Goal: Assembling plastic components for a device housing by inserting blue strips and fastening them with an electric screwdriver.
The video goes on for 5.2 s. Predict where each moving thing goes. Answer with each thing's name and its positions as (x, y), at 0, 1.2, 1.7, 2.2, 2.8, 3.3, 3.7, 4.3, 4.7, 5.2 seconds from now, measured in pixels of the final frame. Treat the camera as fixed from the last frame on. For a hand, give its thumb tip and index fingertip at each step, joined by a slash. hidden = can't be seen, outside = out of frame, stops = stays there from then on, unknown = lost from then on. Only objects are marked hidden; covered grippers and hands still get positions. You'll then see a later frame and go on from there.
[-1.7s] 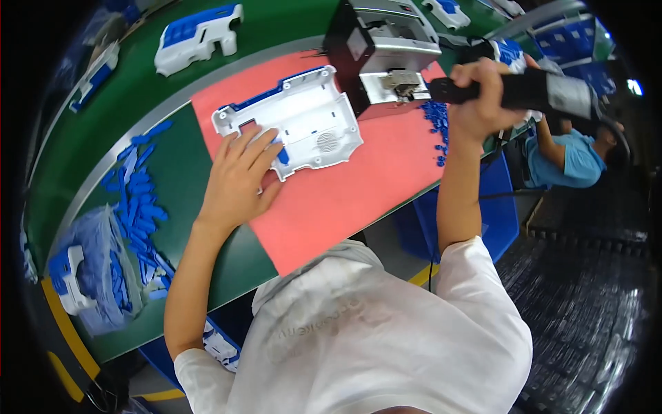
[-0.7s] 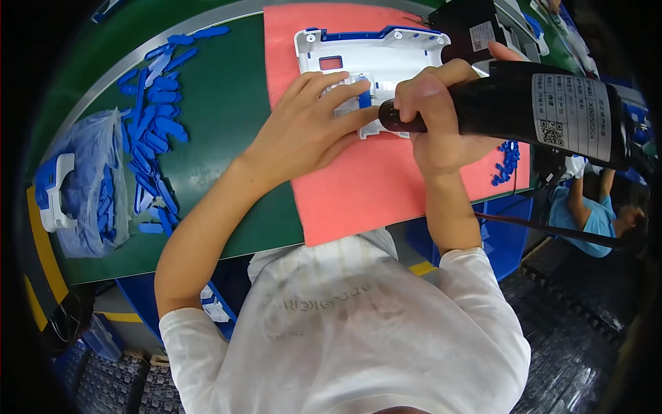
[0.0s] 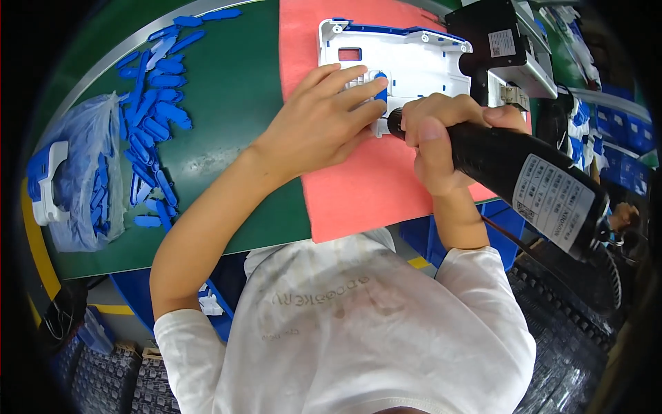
black electric screwdriver: (507, 171) (523, 96) (555, 120) (557, 90) stops
white and blue plastic housing: outside outside hidden (374, 122) stops
blue plastic strip: hidden hidden hidden hidden hidden (301, 149) (380, 124) (363, 135) (362, 136) (358, 137)
right hand: (413, 117)/(465, 107) (484, 69)/(521, 59) (513, 81)/(554, 77) (519, 138)/(533, 131) (500, 156)/(499, 144) (370, 132)/(366, 122) (386, 117)/(357, 100) (369, 136)/(364, 110) (365, 127)/(360, 104) (454, 126)/(479, 112)

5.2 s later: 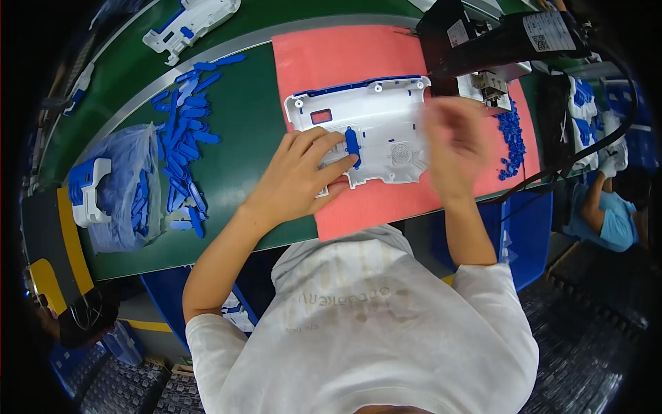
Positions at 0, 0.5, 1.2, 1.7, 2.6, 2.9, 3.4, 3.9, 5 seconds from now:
black electric screwdriver: (509, 43) (606, 139) (563, 82) (456, 35) (440, 39) (442, 40) (419, 52) (542, 74) (557, 103)
white and blue plastic housing: outside outside outside outside outside outside outside outside (145, 129)
blue plastic strip: (352, 147) (354, 139) (371, 119) (375, 119) stops
left hand: (335, 186)/(353, 162) (333, 173)/(353, 150) (352, 153)/(371, 129) (365, 153)/(372, 132) (366, 152)/(372, 131) (367, 152)/(373, 131) (364, 151)/(375, 129) (353, 147)/(353, 106) (158, 141)/(116, 114)
right hand: (424, 120)/(442, 101) (564, 85)/(569, 90) (497, 51)/(509, 52) (389, 43)/(441, 6) (373, 55)/(386, 63) (376, 59)/(382, 63) (375, 50)/(402, 8) (480, 59)/(488, 55) (496, 78)/(540, 48)

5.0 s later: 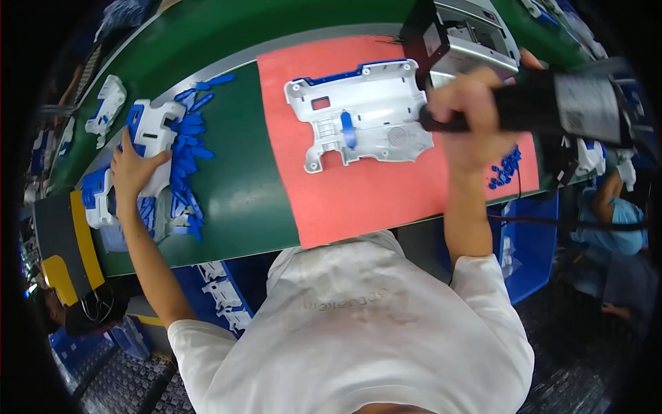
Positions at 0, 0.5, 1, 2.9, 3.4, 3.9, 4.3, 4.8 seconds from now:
black electric screwdriver: (528, 108) (590, 140) (549, 126) (564, 102) (587, 135) (613, 136) (567, 105) (459, 73)
left hand: (165, 153)/(126, 127) (329, 181)/(339, 139) (336, 163)/(352, 140) unknown
right hand: (465, 85)/(519, 45) (561, 94)/(603, 99) (494, 85)/(558, 64) (516, 72)/(558, 63) (557, 89)/(597, 91) (589, 84)/(632, 106) (514, 80)/(553, 63) (375, 81)/(422, 28)

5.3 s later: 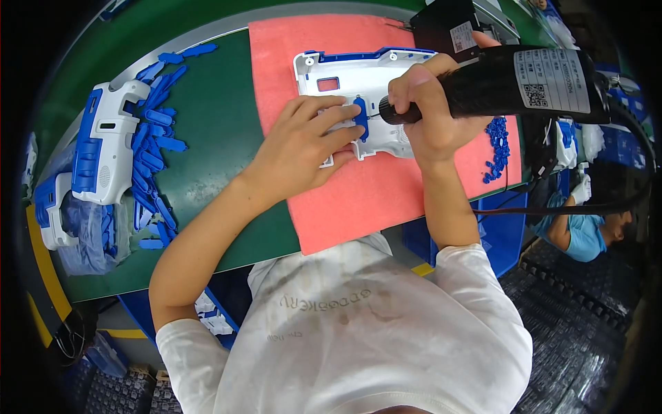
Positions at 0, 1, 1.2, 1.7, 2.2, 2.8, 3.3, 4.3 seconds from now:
black electric screwdriver: (494, 87) (593, 169) (580, 128) (566, 139) (485, 74) (474, 120) (573, 149) (535, 137)
left hand: (341, 156)/(357, 134) (332, 156)/(352, 133) (329, 153)/(350, 132) (329, 153)/(353, 123) (345, 153)/(357, 111) (347, 155)/(355, 113) (360, 158)/(368, 124) (347, 160)/(367, 120)
right hand: (413, 72)/(472, 29) (575, 124)/(566, 126) (552, 91)/(589, 97) (523, 93)/(547, 90) (393, 69)/(444, 20) (375, 94)/(400, 68) (558, 120)/(548, 126) (472, 100)/(535, 67)

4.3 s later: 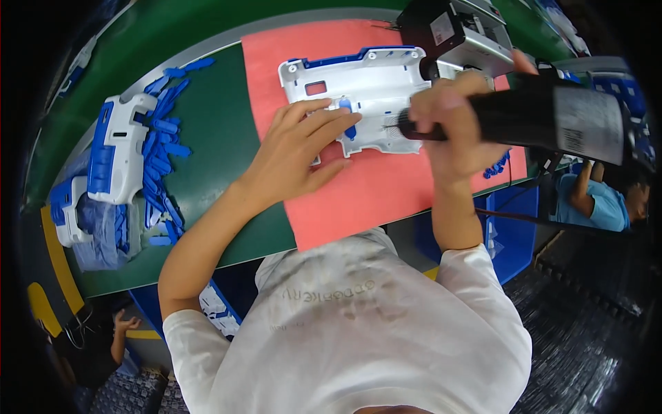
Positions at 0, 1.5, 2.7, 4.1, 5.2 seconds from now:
black electric screwdriver: (517, 120) (461, 136) (537, 146) (552, 128) (483, 121)
left hand: (339, 161)/(355, 121) (347, 160)/(352, 143) (331, 165)/(329, 117) (327, 156)/(345, 124) (360, 152)/(362, 137)
right hand: (444, 88)/(510, 46) (376, 121)/(398, 107) (558, 135)/(543, 141) (519, 95)/(539, 75) (405, 115)/(415, 122)

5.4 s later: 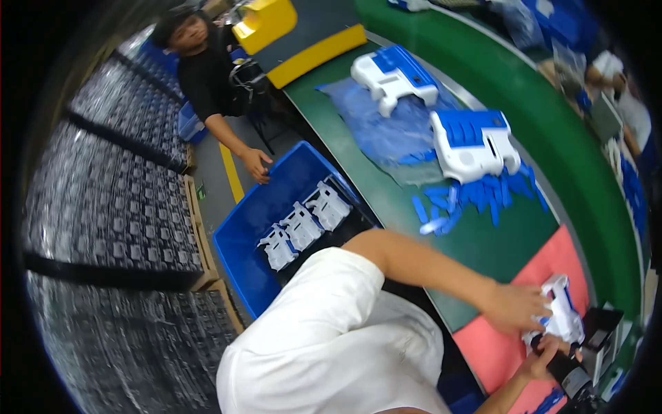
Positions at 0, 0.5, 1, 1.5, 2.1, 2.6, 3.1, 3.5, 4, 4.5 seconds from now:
black electric screwdriver: (567, 373) (572, 365) (577, 381) (580, 386) (582, 382) outside outside outside outside outside
white and blue plastic housing: (556, 313) (556, 313) (556, 313) (556, 313) (556, 313) (556, 313) (555, 324) (595, 221) (599, 196) (596, 190)
left hand: (514, 343)/(532, 335) (368, 308)/(369, 309) (413, 299)/(422, 291) (387, 308)/(395, 302) (284, 162)/(284, 167) (365, 226)/(358, 233) (515, 320)/(532, 318) (593, 184)/(586, 188) (586, 210)/(596, 192) (586, 289)/(594, 279)
right hand: (555, 343)/(574, 347) (593, 370)/(584, 371) (590, 365)/(580, 367) (581, 367)/(600, 366) (584, 360)/(600, 360) unknown

